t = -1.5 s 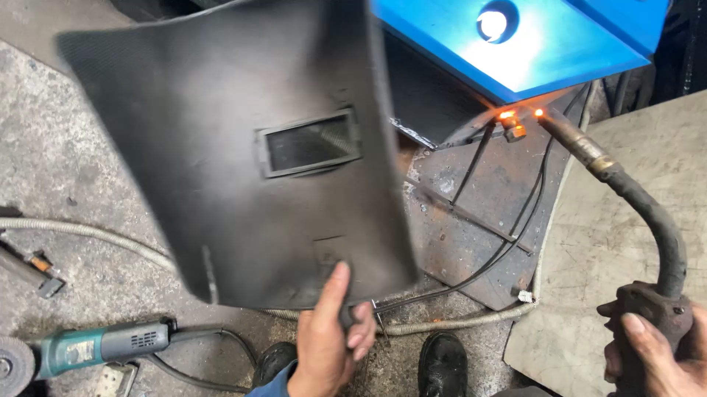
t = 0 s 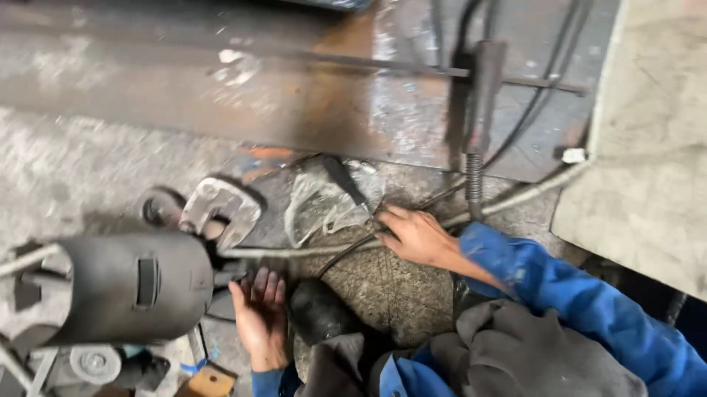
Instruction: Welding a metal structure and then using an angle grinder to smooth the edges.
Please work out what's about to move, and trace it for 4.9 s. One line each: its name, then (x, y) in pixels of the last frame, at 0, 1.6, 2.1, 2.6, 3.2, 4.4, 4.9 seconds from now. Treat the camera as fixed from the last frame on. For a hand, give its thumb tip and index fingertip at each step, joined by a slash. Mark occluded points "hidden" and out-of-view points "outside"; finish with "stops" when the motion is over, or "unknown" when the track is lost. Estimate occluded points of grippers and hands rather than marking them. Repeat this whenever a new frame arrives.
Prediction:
metal chipping hammer: hidden hidden (679, 127) (682, 29) (631, 64) (675, 18) (634, 25)
left hand: (231, 286)/(250, 270) (421, 264)/(416, 281) (343, 288)/(346, 283) outside/(309, 372) (483, 396)/(471, 355) outside/(525, 376) outside/(514, 349)

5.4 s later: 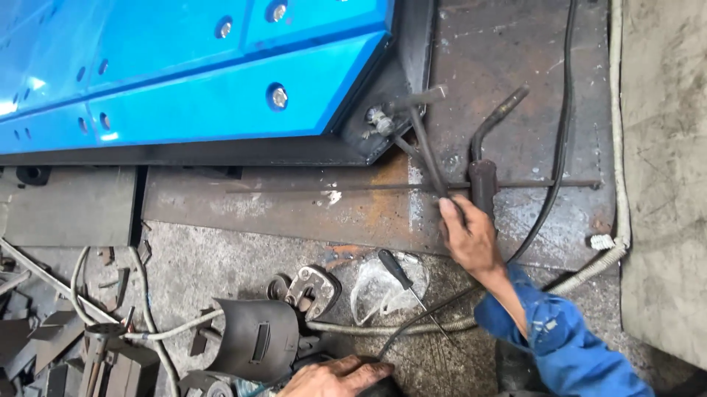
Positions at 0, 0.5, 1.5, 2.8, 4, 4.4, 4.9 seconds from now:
metal chipping hammer: (426, 150) (421, 164) (414, 174) (393, 181) (384, 200) (388, 191) (493, 170)
left hand: (359, 391)/(384, 368) outside/(386, 377) outside/(382, 386) outside/(372, 385) outside/(374, 389) outside/(375, 388) outside/(373, 388)
right hand: (448, 206)/(443, 216) (442, 210)/(444, 201) (438, 216)/(443, 203) (430, 225)/(435, 210) (427, 231)/(433, 214) (426, 229)/(434, 214) (489, 223)/(475, 234)

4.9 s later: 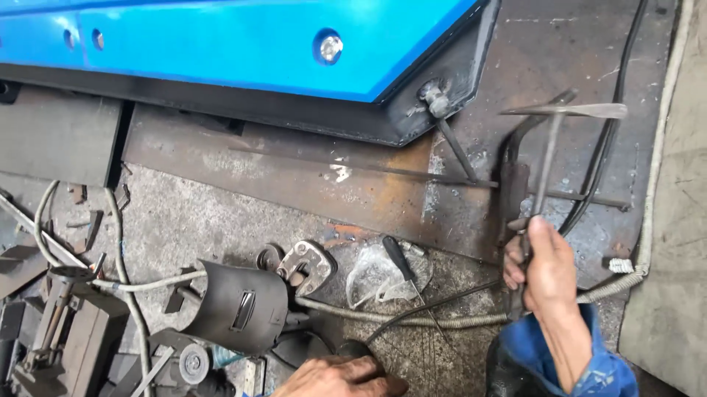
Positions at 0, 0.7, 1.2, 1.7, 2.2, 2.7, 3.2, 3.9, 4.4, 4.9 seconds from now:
metal chipping hammer: (547, 165) (466, 189) (472, 200) (466, 240) (507, 235) (523, 238) (504, 243) (540, 248) (514, 180) (486, 137)
left hand: outside/(397, 382) outside/(414, 381) outside/(403, 369) (363, 352)/(367, 335) (317, 218)/(315, 206) (315, 217)/(313, 219) (319, 210)/(315, 216) (319, 211)/(316, 220) (330, 215)/(323, 211) (341, 230)/(332, 236)
right hand: (533, 221)/(513, 231) (498, 224)/(484, 246) (482, 244)/(470, 263) (474, 284)/(465, 302) (506, 284)/(493, 300) (520, 289)/(504, 306) (510, 296)/(498, 314) (523, 304)/(523, 320) (513, 231)/(499, 241) (480, 185)/(475, 197)

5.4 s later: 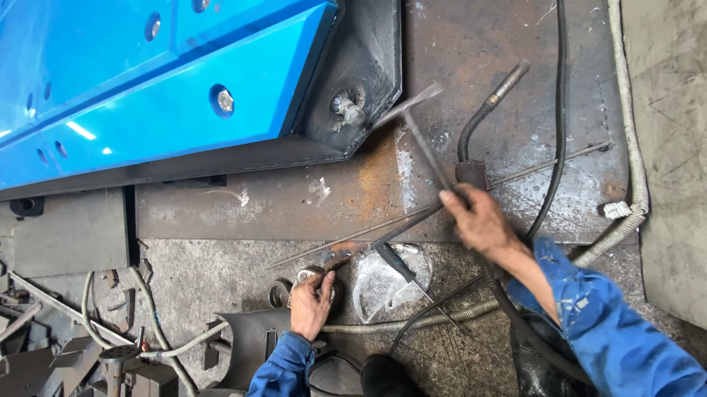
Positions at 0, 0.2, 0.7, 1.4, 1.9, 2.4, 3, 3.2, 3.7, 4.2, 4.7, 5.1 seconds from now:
metal chipping hammer: (428, 151) (464, 118) (447, 99) (403, 123) (395, 133) (393, 133) (382, 137) (385, 136) (387, 146) (421, 142) (439, 128) (435, 126)
right hand: (445, 195)/(447, 201) (464, 173)/(463, 187) (453, 165)/(448, 179) (435, 179)/(440, 167) (430, 177)/(436, 156) (428, 174)/(432, 153) (424, 173)/(424, 153) (426, 175)/(426, 154) (430, 181)/(428, 162) (454, 193)/(460, 177) (452, 199)/(451, 185) (450, 200)/(445, 195)

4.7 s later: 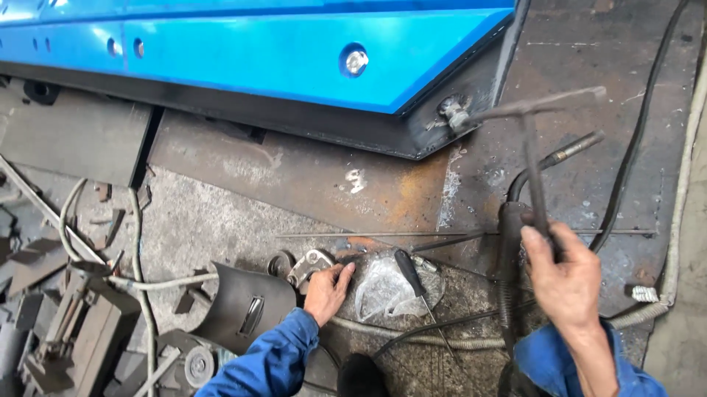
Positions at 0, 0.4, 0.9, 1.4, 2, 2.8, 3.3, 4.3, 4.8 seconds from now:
metal chipping hammer: (534, 165) (530, 162) (513, 166) (498, 170) (506, 185) (495, 187) (552, 179) (573, 170) (558, 201)
right hand: (522, 234)/(523, 222) (520, 235)/(513, 228) (504, 239)/(498, 230) (504, 237)/(497, 234) (499, 243)/(492, 248) (503, 244)/(498, 250) (540, 241)/(534, 248) (546, 242)/(542, 253) (539, 231)/(530, 238)

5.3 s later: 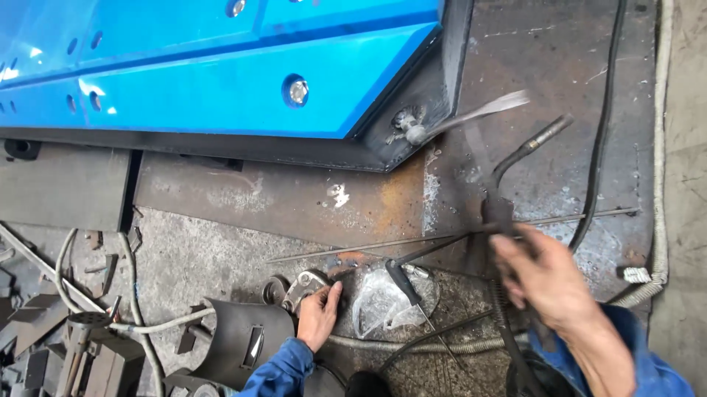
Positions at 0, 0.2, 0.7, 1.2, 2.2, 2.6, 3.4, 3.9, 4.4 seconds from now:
metal chipping hammer: (484, 168) (549, 156) (535, 218) (503, 187) (491, 161) (494, 142) (461, 168) (442, 183) (440, 177)
right hand: (497, 246)/(492, 247) (536, 238)/(530, 238) (529, 264)/(527, 263) (510, 256)/(508, 233) (494, 242)/(500, 211) (491, 221)/(495, 193) (482, 233)/(491, 203) (475, 237)/(480, 206) (481, 233)/(486, 199)

